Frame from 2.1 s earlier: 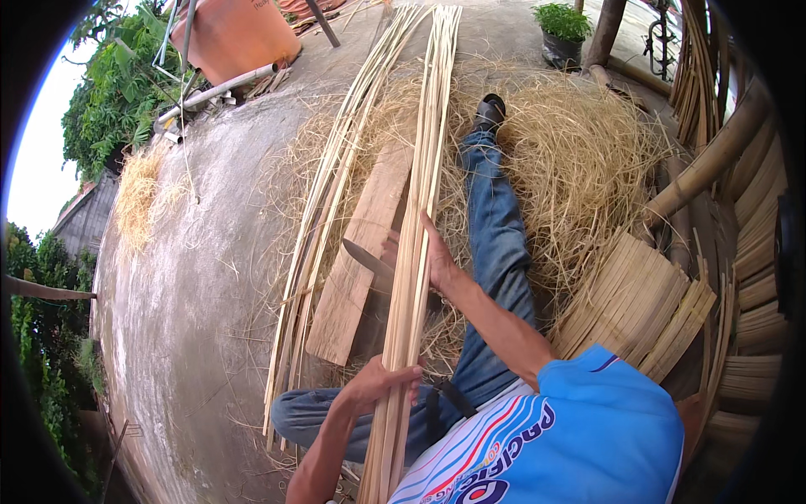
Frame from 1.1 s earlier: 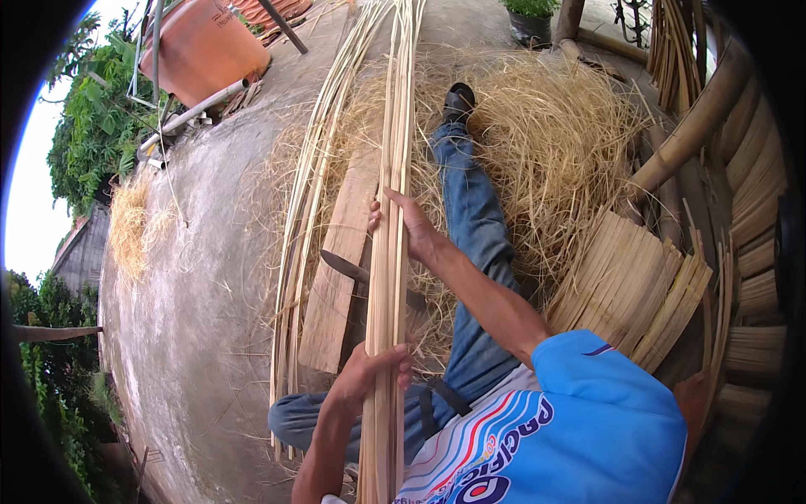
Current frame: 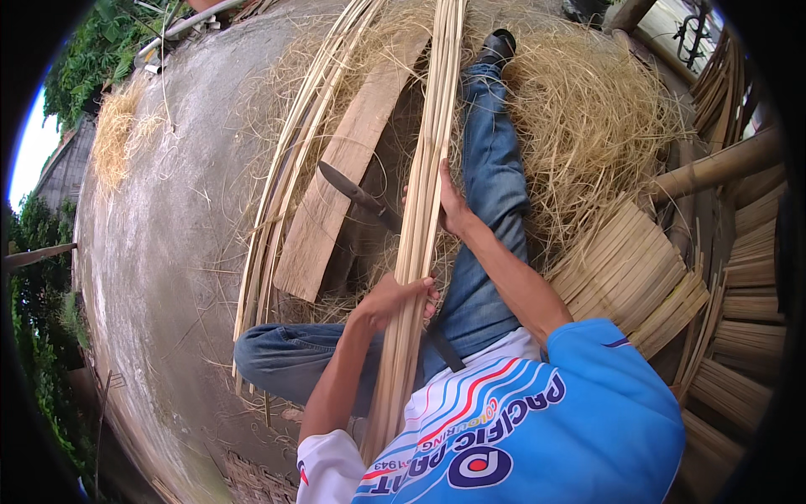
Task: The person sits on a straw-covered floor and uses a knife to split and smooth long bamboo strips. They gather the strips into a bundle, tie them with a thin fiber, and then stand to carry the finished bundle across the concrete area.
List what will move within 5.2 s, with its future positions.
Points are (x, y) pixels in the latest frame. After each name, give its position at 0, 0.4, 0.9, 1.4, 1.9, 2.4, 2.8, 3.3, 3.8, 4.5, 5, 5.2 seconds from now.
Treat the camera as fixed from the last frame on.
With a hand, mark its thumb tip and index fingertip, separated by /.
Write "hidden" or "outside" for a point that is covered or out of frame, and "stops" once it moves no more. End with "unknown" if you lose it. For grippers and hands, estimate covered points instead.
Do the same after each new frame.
bundle of long bamboo strips: (419, 233) (429, 236) (429, 219) (430, 202) (432, 201) (426, 195) (423, 191) (424, 199) (424, 215) stops
thin bamboo tying fiber: hidden hidden hidden hidden (298, 117) (291, 133) (331, 113) (341, 120) (366, 139) (403, 111) (432, 92) (384, 170)
left hand: (431, 277)/(432, 277) (447, 285)/(445, 285) (452, 288)/(449, 293) (451, 290)/(449, 299) (449, 290)/(450, 298) (447, 287)/(447, 292) (446, 286)/(446, 290) (444, 286)/(446, 289) (339, 216)/(335, 222) (150, 353)/(151, 347) (180, 315)/(177, 306) (296, 199)/(311, 196)
right hand: (448, 159)/(414, 173) (432, 162)/(425, 177) (437, 159)/(456, 140) (332, 139)/(342, 132) (290, 98)/(290, 104) (294, 139)/(299, 139) (354, 106)/(362, 101) (367, 135)/(375, 135) (415, 124)/(421, 125) outside (489, 132)/(485, 134) (457, 197)/(455, 196)

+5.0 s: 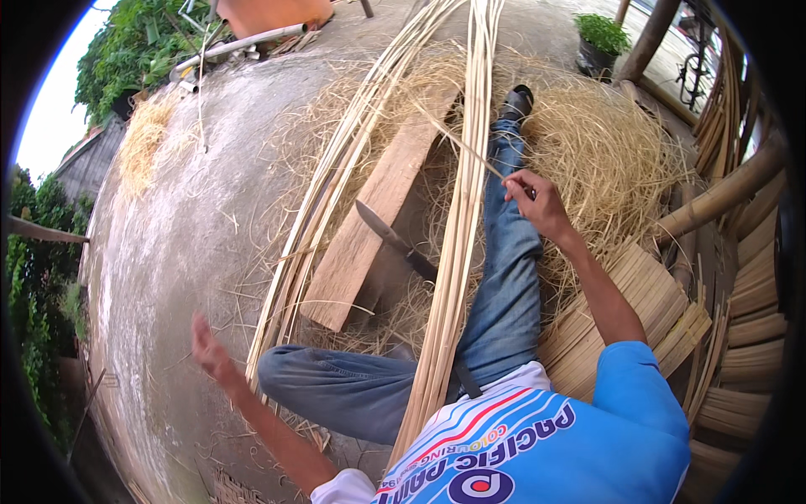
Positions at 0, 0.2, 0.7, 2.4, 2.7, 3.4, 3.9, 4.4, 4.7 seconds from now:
bundle of long bamboo strips: (457, 252) (457, 252) (457, 252) (457, 252) (457, 252) (447, 243) (449, 234) (454, 227) (449, 261)
thin bamboo tying fiber: (463, 146) (418, 213) (427, 269) (399, 297) (466, 305) (442, 299) (433, 301) (443, 303) (447, 301)
left hand: (204, 326)/(200, 318) (338, 231)/(348, 232) (397, 243)/(403, 239) (407, 293)/(425, 296) (406, 285)/(414, 284) (434, 303)/(421, 282) (452, 296)/(451, 309) stops
right hand: (511, 183)/(507, 185) (482, 241)/(479, 240) (461, 289)/(455, 289) (482, 321)/(476, 315) (505, 304)/(508, 299) (440, 288)/(430, 285) (412, 292)/(415, 288) (416, 292)/(417, 287) (459, 274)/(463, 270)

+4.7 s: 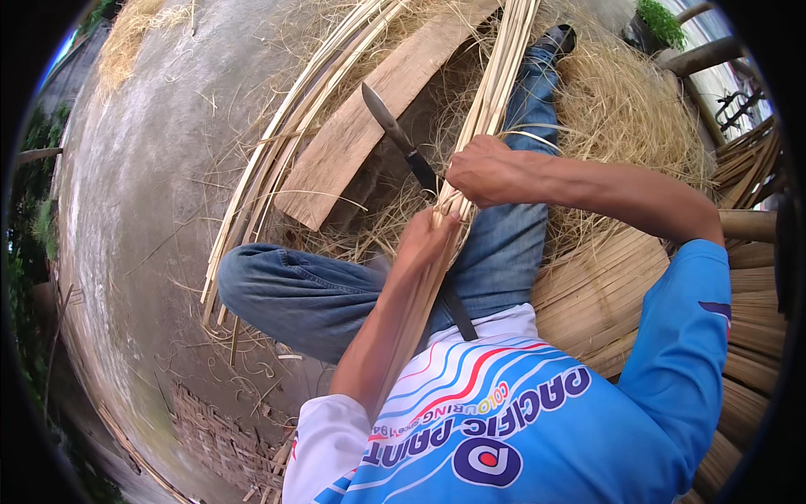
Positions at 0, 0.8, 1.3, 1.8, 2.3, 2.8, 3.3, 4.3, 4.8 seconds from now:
bundle of long bamboo strips: (460, 170) (476, 148) (463, 187) (469, 194) (463, 196) (454, 198) (459, 175) (513, 155) (513, 155)
thin bamboo tying fiber: (450, 214) (449, 215) (449, 215) (445, 210) (445, 217) (450, 213) (455, 204) (465, 185) (460, 175)
left hand: (453, 216)/(448, 223) (455, 213)/(444, 219) (463, 235)/(454, 228) (465, 240)/(452, 243) (458, 258)/(452, 259) (457, 257)/(449, 259) (455, 258)/(447, 260) (447, 190)/(437, 182) (462, 182)/(446, 176)
right hand: (474, 187)/(479, 184) (448, 224)/(453, 221) (462, 186)/(469, 184) (414, 175)/(420, 170) (475, 250)/(485, 244) (446, 162)/(446, 158) (421, 228)/(427, 223) (490, 186)/(498, 184) (468, 162)/(465, 171)

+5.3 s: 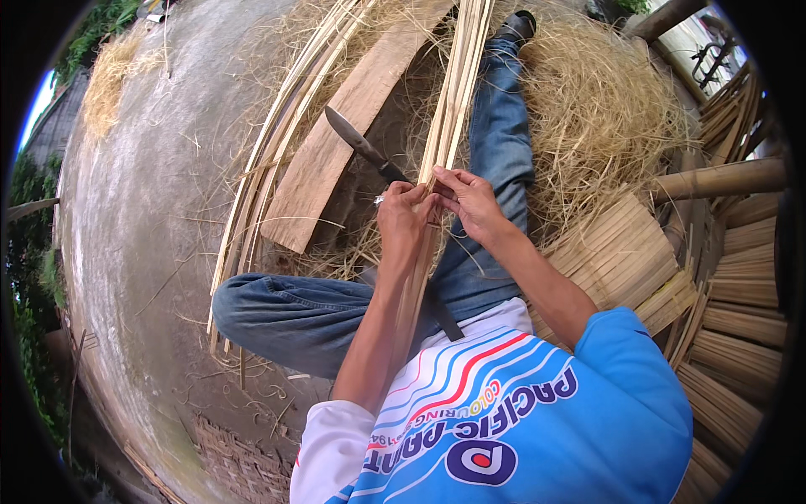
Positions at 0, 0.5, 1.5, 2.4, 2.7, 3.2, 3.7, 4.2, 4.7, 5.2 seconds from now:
bundle of long bamboo strips: (440, 154) (440, 154) (440, 154) (424, 164) (427, 167) (432, 175) stops
thin bamboo tying fiber: (428, 192) (424, 201) (420, 214) (409, 213) (411, 212) (418, 215) (424, 217) (418, 212) (427, 216) (424, 214)
left hand: (435, 199)/(422, 186) (423, 193)/(421, 190) (401, 202)/(401, 206) (420, 240)/(407, 232) (427, 243)/(426, 241) (429, 242)/(396, 200) (427, 244)/(410, 201) (405, 201)/(407, 199) (421, 199)/(421, 199) (416, 205)/(416, 206)
right hand: (440, 168)/(436, 174) (437, 188)/(435, 183) (435, 209)/(442, 205) (411, 209)/(423, 209) (414, 205)/(425, 208) (424, 205)/(438, 210) (431, 212)/(439, 220) (424, 211)/(435, 206) (430, 220)/(438, 220) (427, 211)/(442, 214)

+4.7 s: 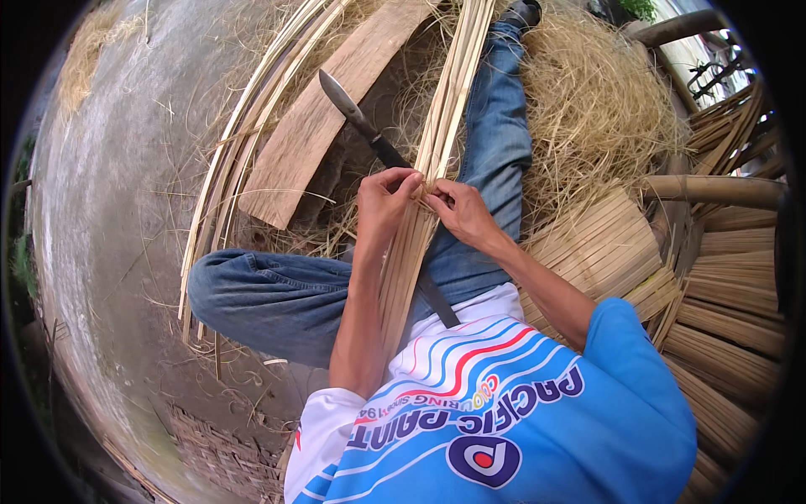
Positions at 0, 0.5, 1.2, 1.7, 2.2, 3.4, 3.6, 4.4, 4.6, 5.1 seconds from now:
bundle of long bamboo strips: (435, 151) (435, 151) (435, 151) (435, 151) (435, 151) (378, 129) (345, 123) (248, 127) (256, 116) (327, 53)
thin bamboo tying fiber: (423, 193) (420, 190) (414, 193) (419, 200) (417, 197) (326, 297) (286, 293) (163, 336) (160, 354) hidden
left hand: (420, 175)/(418, 175) (412, 181)/(412, 182) (406, 191)/(402, 192) (415, 193)/(408, 191) (408, 191)/(403, 190) (350, 340)/(326, 336) (314, 342)/(283, 328) (235, 411)/(214, 375) (259, 141)/(213, 106) (337, 35)/(344, 68)
right hand: (426, 198)/(434, 198) (424, 188)/(438, 192) (421, 188)/(437, 188) (424, 205)/(438, 211) (423, 195)/(434, 200) (398, 50)/(398, 73) (374, 46)/(365, 72) (247, 108)/(251, 119) (249, 117)/(249, 134) (237, 153)/(226, 179)

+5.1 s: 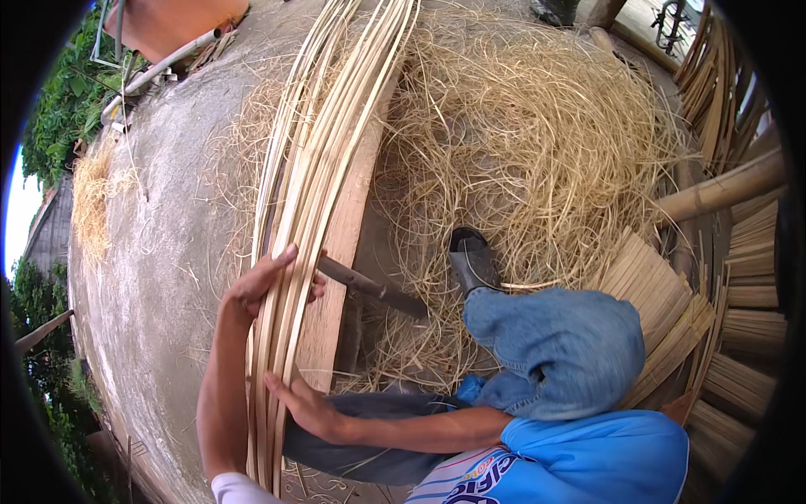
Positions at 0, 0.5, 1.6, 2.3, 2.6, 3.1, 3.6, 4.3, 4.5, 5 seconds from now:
bundle of long bamboo strips: (297, 246) (333, 191) (346, 207) (264, 29) (215, 24) (191, 48) outside outside outside outside
left hand: (293, 245)/(319, 256) (314, 379)/(313, 374) outside (78, 451)/(102, 427) (103, 88)/(116, 97) (137, 63)/(152, 84) (146, 61)/(153, 73) (148, 31)/(161, 40) (146, 36)/(159, 45) (137, 35)/(148, 45)
right hand: (265, 376)/(266, 386) (421, 174)/(376, 198) (212, 255)/(220, 306) (152, 20)/(147, 57) (138, 60)/(145, 87) (103, 105)/(122, 120) (166, 17)/(170, 17) unknown

